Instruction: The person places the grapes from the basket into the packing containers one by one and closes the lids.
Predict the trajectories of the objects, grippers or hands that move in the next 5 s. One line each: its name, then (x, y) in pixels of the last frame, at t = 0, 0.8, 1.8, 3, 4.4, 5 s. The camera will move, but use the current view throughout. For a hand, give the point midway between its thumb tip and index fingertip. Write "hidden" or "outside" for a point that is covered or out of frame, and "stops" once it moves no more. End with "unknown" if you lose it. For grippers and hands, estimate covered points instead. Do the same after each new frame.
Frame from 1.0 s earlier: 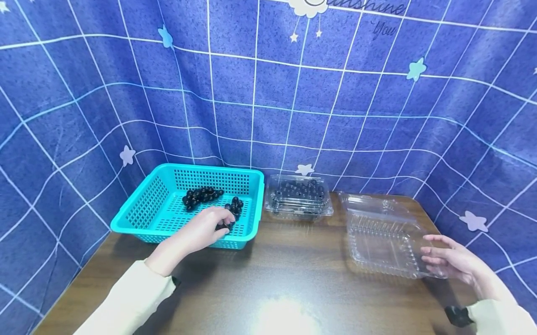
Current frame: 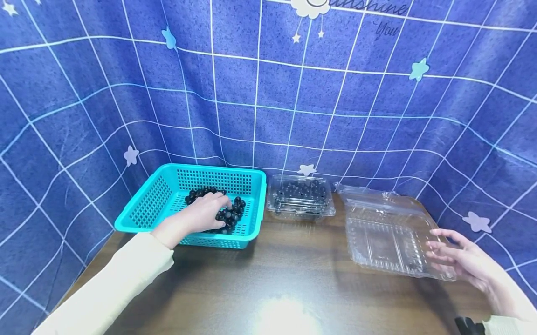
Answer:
clear plastic clamshell container: (385, 229) (369, 225) (338, 222) (311, 225) (302, 230) (301, 230)
right hand: (430, 240) (411, 235) (376, 232) (348, 242) (336, 250) (333, 251)

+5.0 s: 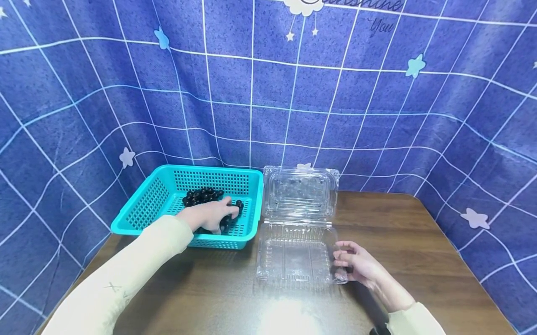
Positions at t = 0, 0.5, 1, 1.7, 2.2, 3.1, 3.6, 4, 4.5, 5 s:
large bunch of dark grapes: (227, 219) (226, 215) (226, 210) (229, 201) (238, 196) (264, 192) (282, 195) (295, 200) (304, 213) (306, 230)
left hand: (221, 226) (222, 223) (224, 218) (228, 209) (237, 207) (261, 205) (277, 211) (291, 217) (301, 230) (303, 246)

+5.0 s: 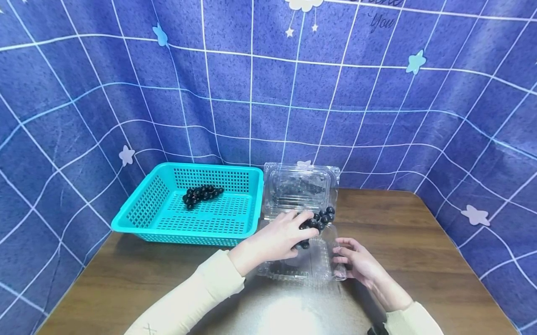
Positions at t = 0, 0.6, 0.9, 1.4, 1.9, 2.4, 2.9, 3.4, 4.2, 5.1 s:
large bunch of dark grapes: (306, 228) (305, 241) (303, 247) (302, 255) (302, 258) (301, 262) stops
left hand: (303, 243) (297, 254) (293, 257) (293, 261) (295, 264) (296, 267) (292, 267) (288, 256) (277, 225) (257, 190)

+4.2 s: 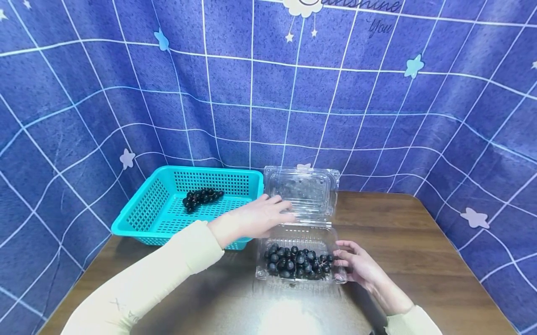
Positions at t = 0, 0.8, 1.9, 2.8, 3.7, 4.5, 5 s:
left hand: (277, 227) (257, 193) (223, 178) (210, 189) (207, 201) (207, 204) (207, 199)

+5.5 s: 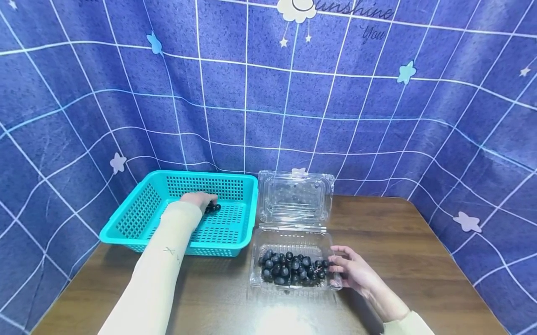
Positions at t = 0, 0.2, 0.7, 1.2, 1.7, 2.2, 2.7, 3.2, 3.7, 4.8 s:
small bunch of dark grapes: (205, 207) (204, 207) (207, 203) (209, 201) (208, 200) (212, 200) (217, 198) (225, 196) (236, 199) (268, 214)
left hand: (203, 204) (203, 204) (204, 206) (207, 203) (206, 200) (211, 197) (217, 193) (225, 188) (236, 192) (266, 205)

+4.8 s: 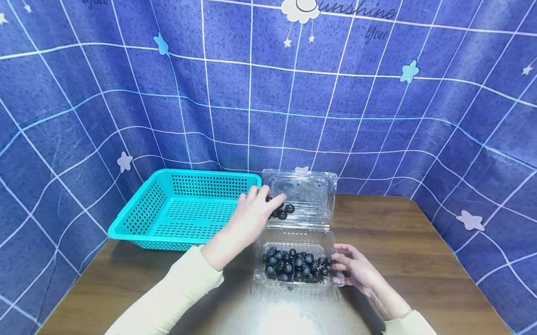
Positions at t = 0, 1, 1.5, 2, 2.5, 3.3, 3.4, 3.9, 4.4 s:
small bunch of dark grapes: (272, 211) (296, 225) (302, 236) (302, 243) (299, 241) (299, 245) stops
left hand: (270, 203) (292, 217) (300, 227) (301, 235) (298, 234) (299, 238) (300, 238) (299, 240) (296, 241)

